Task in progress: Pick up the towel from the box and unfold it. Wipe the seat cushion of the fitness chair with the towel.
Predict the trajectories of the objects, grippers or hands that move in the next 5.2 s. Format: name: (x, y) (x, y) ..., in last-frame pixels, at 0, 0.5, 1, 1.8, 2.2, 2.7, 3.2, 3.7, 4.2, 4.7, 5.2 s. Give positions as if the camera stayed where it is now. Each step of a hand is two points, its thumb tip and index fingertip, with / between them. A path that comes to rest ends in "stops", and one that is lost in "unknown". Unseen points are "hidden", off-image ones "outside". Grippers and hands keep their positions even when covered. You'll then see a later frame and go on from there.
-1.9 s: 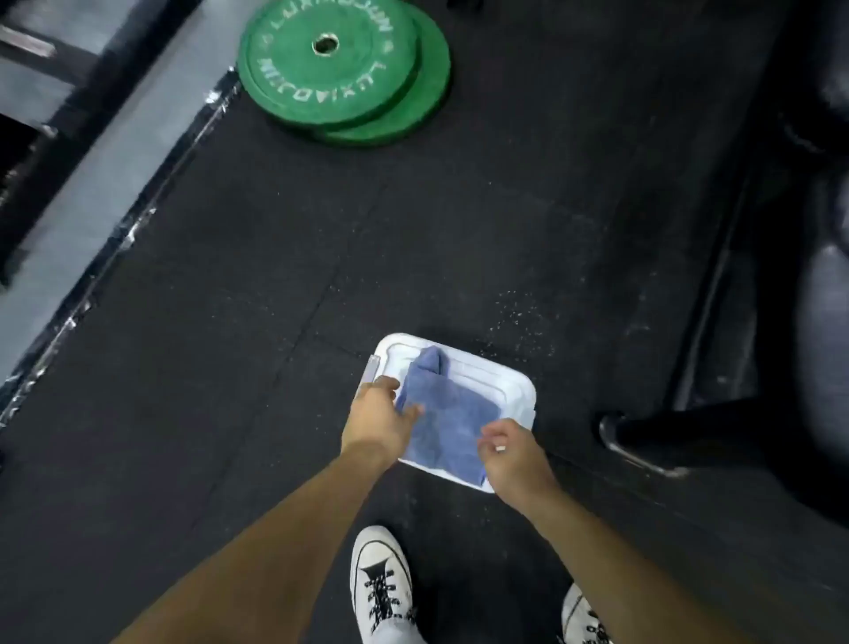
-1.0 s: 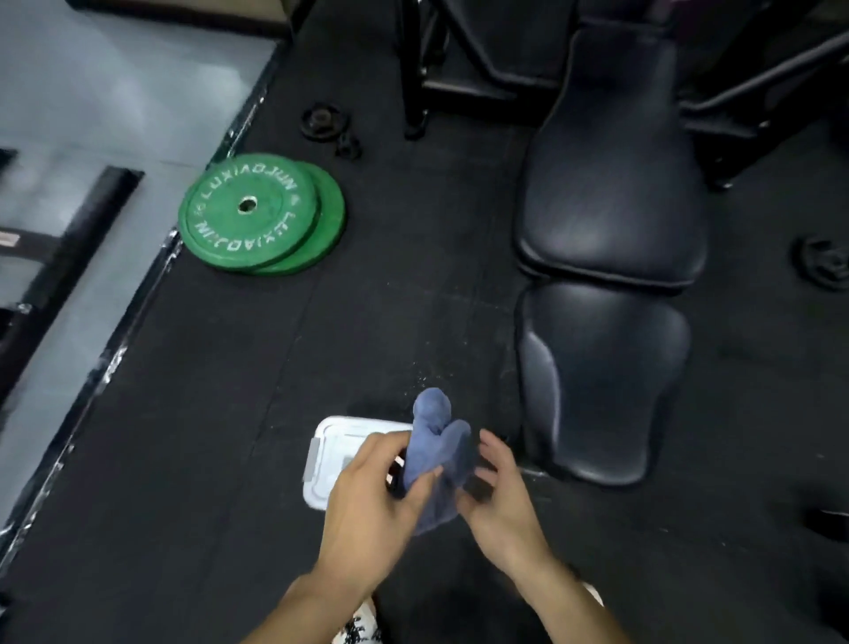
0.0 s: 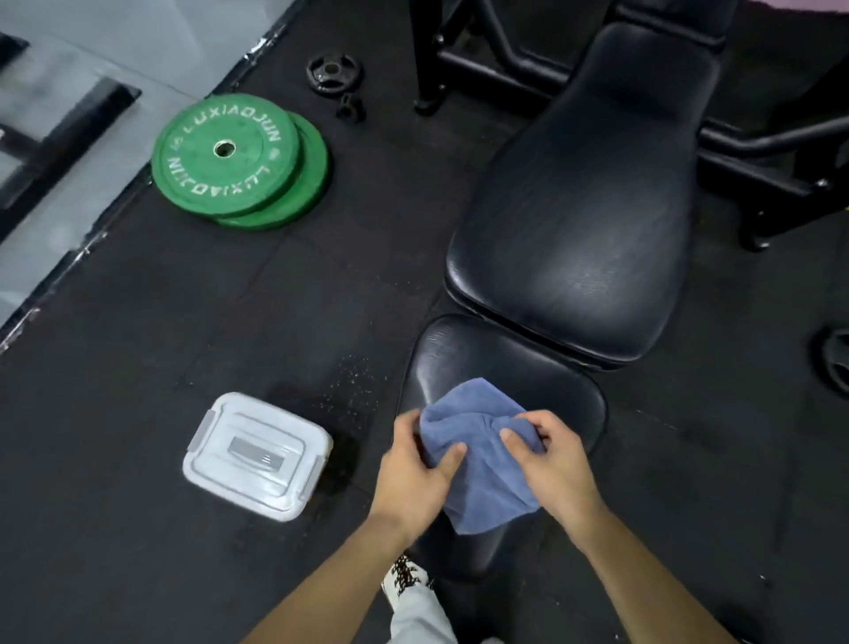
blue towel: (480, 454) (489, 461) (474, 464) (435, 418) (424, 477) (434, 507) (432, 371) (464, 513) (539, 394) (462, 351) (536, 378)
left hand: (463, 446)/(437, 415) (456, 457)/(437, 454) (416, 476)/(392, 462) (346, 523)/(373, 489) (335, 535)/(375, 500) (329, 524)/(378, 500) (329, 523)/(379, 497) (356, 501)/(382, 497) (400, 479)/(378, 460) (430, 459)/(409, 431) (432, 460)/(409, 432)
right hand: (506, 435)/(510, 432) (524, 470)/(533, 451) (496, 421)/(494, 390) (406, 434)/(390, 408) (387, 513)/(374, 464) (410, 557)/(378, 507) (408, 398)/(397, 367) (462, 574)/(427, 529) (525, 425)/(516, 374) (439, 384)/(419, 350) (513, 398)/(506, 355)

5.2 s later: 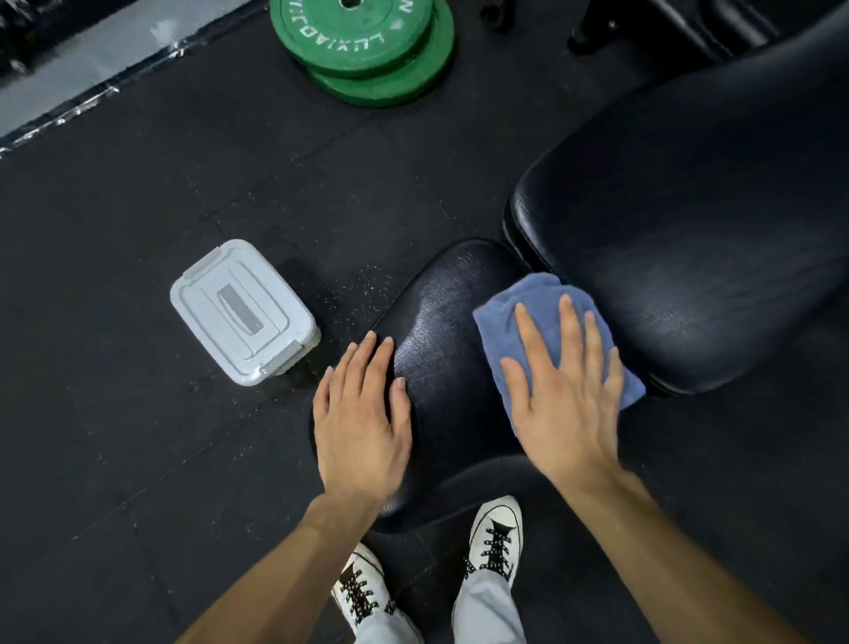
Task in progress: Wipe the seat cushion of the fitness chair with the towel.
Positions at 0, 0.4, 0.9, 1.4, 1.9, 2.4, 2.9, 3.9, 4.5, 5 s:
blue towel: (554, 352) (535, 451) (545, 318) (525, 302) (677, 325) (614, 266) (556, 185) (697, 297) (554, 157) (754, 263)
left hand: (393, 380)/(384, 342) (456, 339)/(452, 300) (463, 332)/(459, 292) (462, 331)/(454, 288) (521, 308)/(513, 271) (541, 296)/(527, 268) (538, 292)/(514, 253) (569, 278)/(555, 220) (561, 281)/(541, 218) (587, 252)/(571, 229)
right hand: (516, 361)/(533, 312) (488, 465)/(519, 417) (516, 320)/(529, 276) (501, 316)/(508, 268) (676, 339)/(667, 284) (583, 303)/(568, 255) (520, 201)/(506, 179) (653, 320)/(645, 270) (520, 178)/(501, 163) (720, 312)/(692, 259)

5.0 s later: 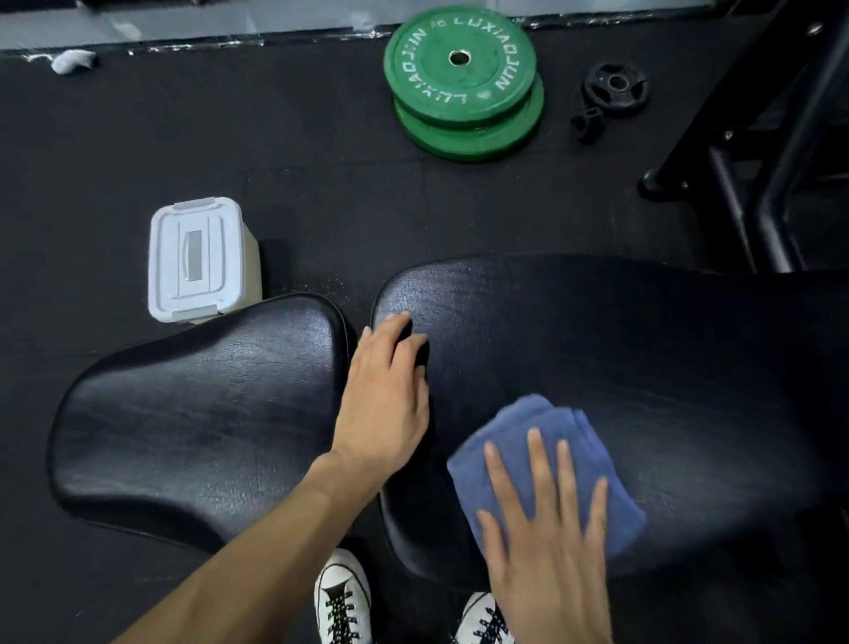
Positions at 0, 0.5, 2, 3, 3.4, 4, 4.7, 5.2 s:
blue towel: (544, 481) (572, 409) (621, 346) (744, 485) (730, 350) (744, 365) (782, 467) (795, 321)
left hand: (411, 372)/(413, 342) (464, 367)/(468, 325) (497, 365)/(476, 321) (642, 384)/(634, 344) (640, 383)/(628, 337) (634, 385)/(627, 336) (699, 353)/(695, 321) (690, 359)/(686, 323)
right hand: (488, 509)/(489, 439) (523, 426)/(538, 371) (573, 358)/(584, 308) (690, 496)/(700, 437) (675, 361)/(684, 312) (690, 382)/(704, 330) (723, 467)/(745, 419) (737, 318)/(762, 278)

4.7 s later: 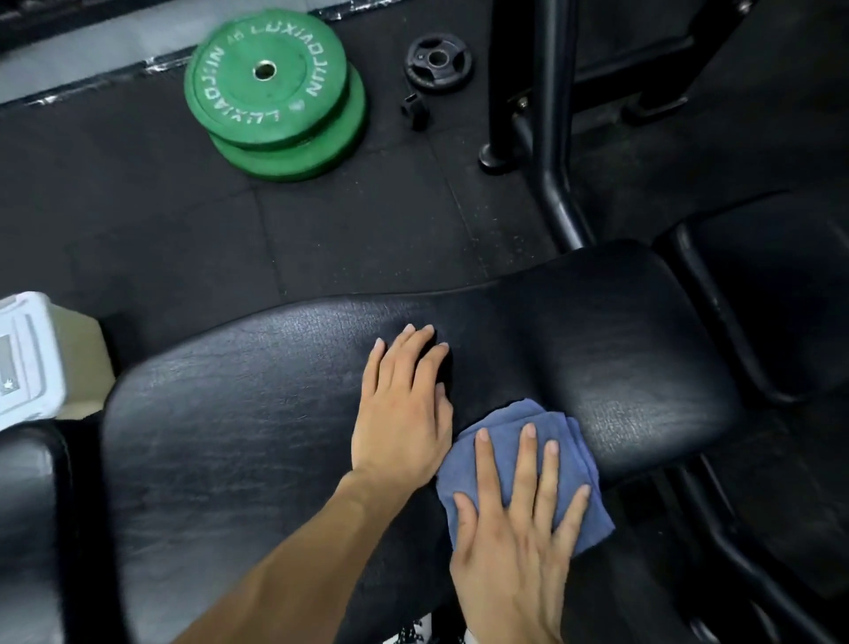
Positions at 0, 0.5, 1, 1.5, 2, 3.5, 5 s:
blue towel: (524, 481) (527, 323) (533, 319) (597, 458) (616, 332) (682, 381) (816, 376)
left hand: (433, 384)/(436, 346) (432, 389)/(433, 347) (431, 388)/(433, 346) (465, 374)/(464, 336) (508, 358)/(505, 312) (574, 329)/(577, 291) (628, 316)/(626, 273)
right hand: (471, 496)/(495, 436) (476, 332)/(495, 283) (483, 332)/(507, 284) (556, 476)/(570, 420) (563, 338)/(572, 290) (640, 396)/(651, 341) (806, 386)/(798, 339)

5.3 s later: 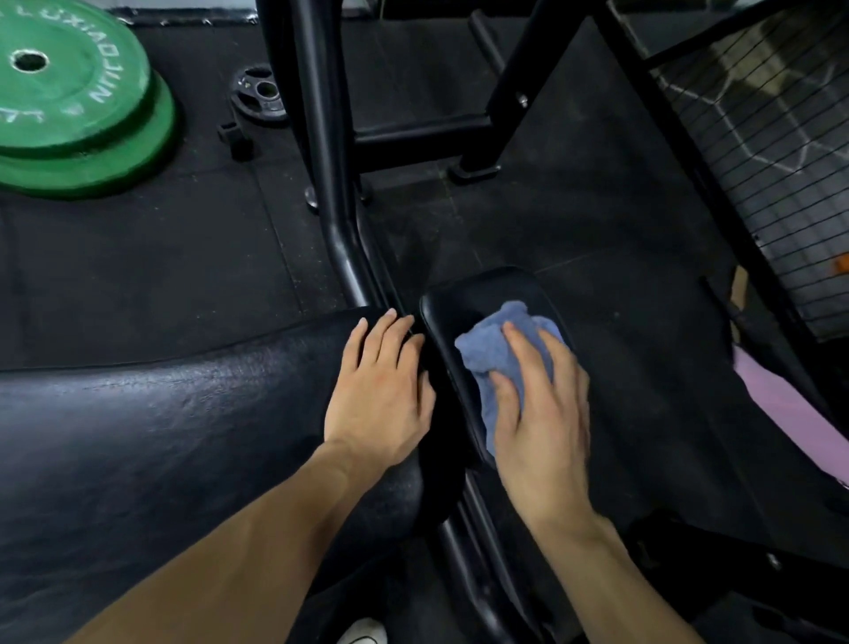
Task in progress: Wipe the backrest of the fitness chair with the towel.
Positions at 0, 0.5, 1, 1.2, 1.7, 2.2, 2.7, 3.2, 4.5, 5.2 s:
blue towel: (511, 369) (498, 352) (494, 307) (492, 295) (510, 397) (525, 310) (534, 417) (546, 342) (569, 409) (531, 298)
left hand: (424, 375)/(409, 340) (423, 373)/(412, 331) (423, 374)/(410, 327) (423, 374)/(409, 325) (423, 374)/(421, 333) (424, 373)/(423, 331) (422, 372)/(422, 330) (425, 372)/(423, 329) stops
right hand: (501, 377)/(515, 328) (461, 349)/(478, 308) (438, 288)/(459, 263) (438, 273)/(459, 255) (459, 399)/(489, 359) (485, 287)/(510, 255) (487, 414)/(522, 374) (515, 320)/(548, 289) (562, 382)/(595, 385) (525, 241)/(522, 273)

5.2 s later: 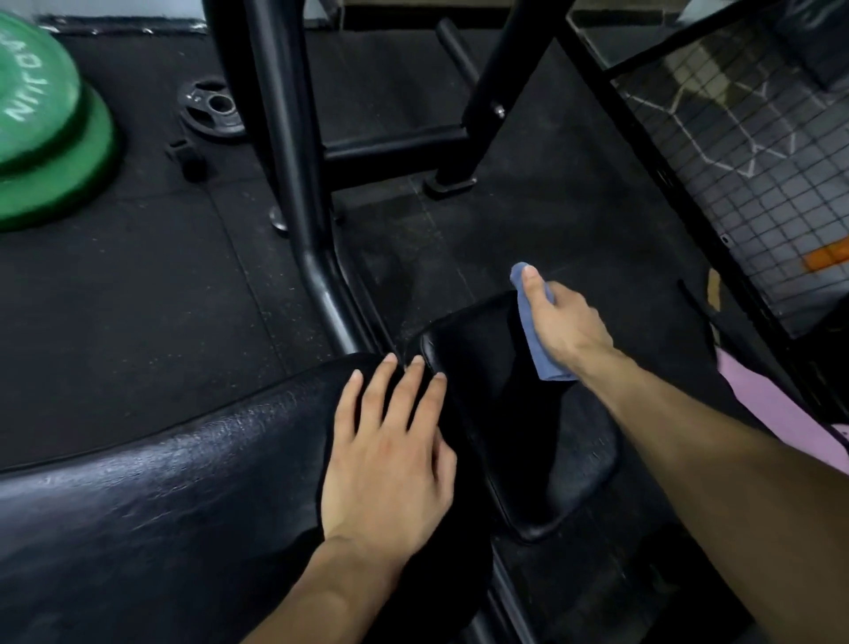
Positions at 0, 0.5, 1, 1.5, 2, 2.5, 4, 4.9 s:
blue towel: (541, 325) (461, 317) (431, 335) (320, 477) (267, 534) (303, 398) (283, 557) (306, 382)
left hand: (438, 433)/(431, 379) (426, 426)/(412, 386) (369, 451)/(375, 395) (143, 574)/(172, 494) (111, 580)/(136, 481) (93, 595)/(147, 485) (76, 579)/(140, 501) (26, 618)/(84, 525)
right hand: (534, 263)/(526, 296) (432, 289)/(424, 309) (411, 312)/(388, 317) (269, 497)/(298, 418) (190, 583)/(220, 485) (240, 407)/(278, 360) (219, 573)/(287, 495) (253, 375)/(290, 384)

